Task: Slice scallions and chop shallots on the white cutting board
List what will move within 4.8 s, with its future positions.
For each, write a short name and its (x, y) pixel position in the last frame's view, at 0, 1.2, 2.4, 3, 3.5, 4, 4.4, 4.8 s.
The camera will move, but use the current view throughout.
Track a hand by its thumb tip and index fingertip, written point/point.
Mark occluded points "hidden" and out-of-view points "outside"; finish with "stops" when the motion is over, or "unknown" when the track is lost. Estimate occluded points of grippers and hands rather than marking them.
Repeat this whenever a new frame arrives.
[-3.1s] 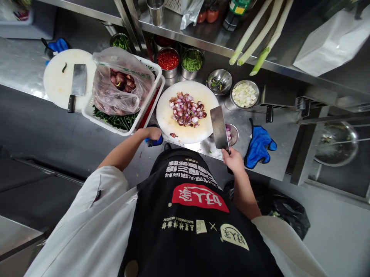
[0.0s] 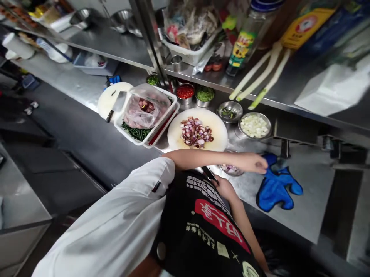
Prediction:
black-handled cleaver: (208, 173) (198, 159) (197, 157) (195, 155) (194, 153) (194, 154) (192, 152) (188, 151)
small blue and grey cloth: (269, 160) (261, 161) stops
clear plastic bag of shallots: (145, 108) (137, 109) hidden (141, 106) stops
purple shallot: hidden hidden hidden (147, 129) (180, 146) (181, 150) stops
left hand: (267, 173)/(268, 174) (114, 117)/(108, 123) unknown
right hand: (213, 180)/(212, 181) (206, 174)/(206, 174) (205, 172)/(205, 174) (206, 171)/(206, 171) (204, 169)/(205, 169) (203, 168)/(203, 169) (201, 169)/(203, 169) (197, 168)/(198, 167)

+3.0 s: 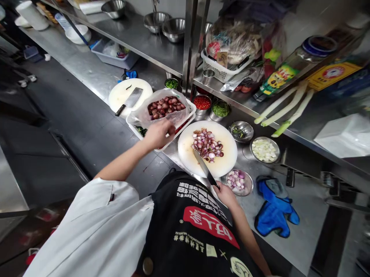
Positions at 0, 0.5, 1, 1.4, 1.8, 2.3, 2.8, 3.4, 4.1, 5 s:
black-handled cleaver: (204, 167) (203, 165) (203, 166) (202, 164) (198, 162) (196, 163) (195, 162) (201, 162) (196, 161) (193, 160)
purple shallot: (168, 134) (190, 155) (191, 160) (188, 159) stops
left hand: (171, 135)/(172, 132) (191, 158)/(190, 155) (191, 160)/(192, 160) (189, 161)/(190, 160) stops
right hand: (214, 186)/(213, 186) (213, 183)/(212, 184) (211, 183)/(211, 183) (210, 183)/(210, 183) (206, 182)/(206, 181) (204, 182)/(205, 183) (202, 179)/(203, 180) (208, 181)/(209, 181) (204, 180)/(205, 181) (201, 178)/(202, 179)

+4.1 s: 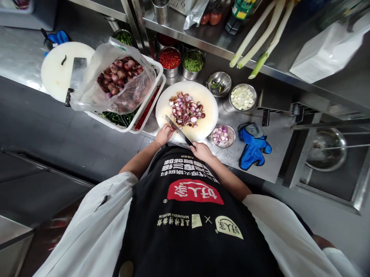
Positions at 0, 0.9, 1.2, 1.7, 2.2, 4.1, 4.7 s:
black-handled cleaver: (179, 131) (176, 131) (182, 130) (176, 131) (194, 129) (185, 130) (185, 128)
clear plastic bag of shallots: (117, 78) (117, 78) (117, 78) (117, 78) (117, 78) (120, 85) (118, 90)
purple shallot: (172, 129) (170, 131) (173, 127) (173, 127) (176, 123) hidden hidden
left hand: (173, 132)/(173, 131) (171, 133)/(172, 130) (171, 133)/(173, 130) (172, 131)/(174, 132) (180, 125)/(175, 124) (120, 117)/(120, 117) (124, 126)/(124, 128)
right hand: (191, 146)/(192, 147) (188, 145)/(189, 146) (193, 146)/(194, 145) (189, 145)/(190, 146) (201, 148)/(201, 149) (198, 141)/(199, 143) (198, 140)/(198, 140)

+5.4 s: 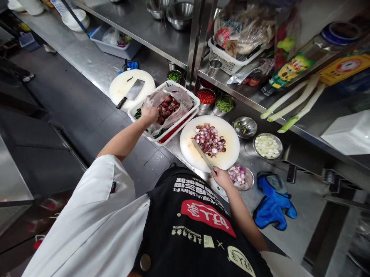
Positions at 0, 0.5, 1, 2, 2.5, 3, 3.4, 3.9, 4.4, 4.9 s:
clear plastic bag of shallots: (166, 107) (166, 105) (164, 109) (164, 109) (167, 106) (170, 102) (173, 100) stops
purple shallot: hidden (158, 111) (191, 150) (190, 145) (190, 145) (190, 145) (190, 145) (190, 146) (190, 147) (189, 149)
left hand: (158, 118)/(155, 115) (160, 117)/(158, 108) (190, 153)/(192, 149) (174, 141)/(170, 140) unknown

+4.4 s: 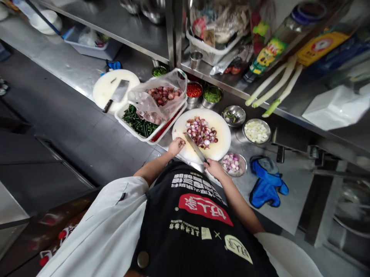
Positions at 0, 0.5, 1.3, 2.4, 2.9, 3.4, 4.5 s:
black-handled cleaver: (195, 147) (192, 147) (187, 143) (191, 147) (189, 144) (195, 151) (191, 153)
left hand: (182, 144)/(183, 143) (183, 146)/(184, 144) (183, 146)/(184, 145) (183, 145)/(184, 144) (181, 145)/(182, 143) (179, 141)/(180, 137) (161, 117)/(158, 117)
right hand: (204, 162)/(204, 164) (201, 164)/(201, 164) (195, 158)/(196, 160) (199, 163)/(200, 165) (198, 161)/(198, 163) (204, 166)/(205, 168) (202, 166)/(202, 168)

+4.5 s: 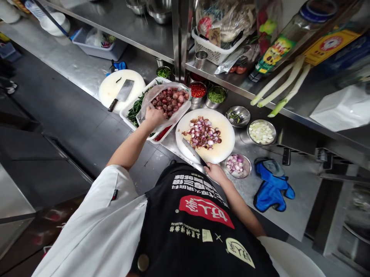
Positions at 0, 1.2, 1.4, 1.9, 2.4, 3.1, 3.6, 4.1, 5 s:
purple shallot: hidden hidden (167, 119) (186, 145) (188, 144) (187, 145) (186, 143) stops
left hand: (166, 116)/(163, 117) (164, 119)/(162, 115) (168, 124)/(168, 118) (185, 148)/(188, 147) (187, 148)/(188, 148) (187, 148)/(188, 146) (186, 147)/(187, 143) (186, 147)/(187, 146) (177, 138)/(172, 138)
right hand: (205, 167)/(206, 168) (205, 166)/(206, 168) (206, 166)/(207, 168) (206, 165)/(207, 168) (205, 166)/(206, 165) (200, 161)/(201, 162) (205, 164)/(205, 166) (204, 164)/(205, 166) (209, 168)/(210, 170)

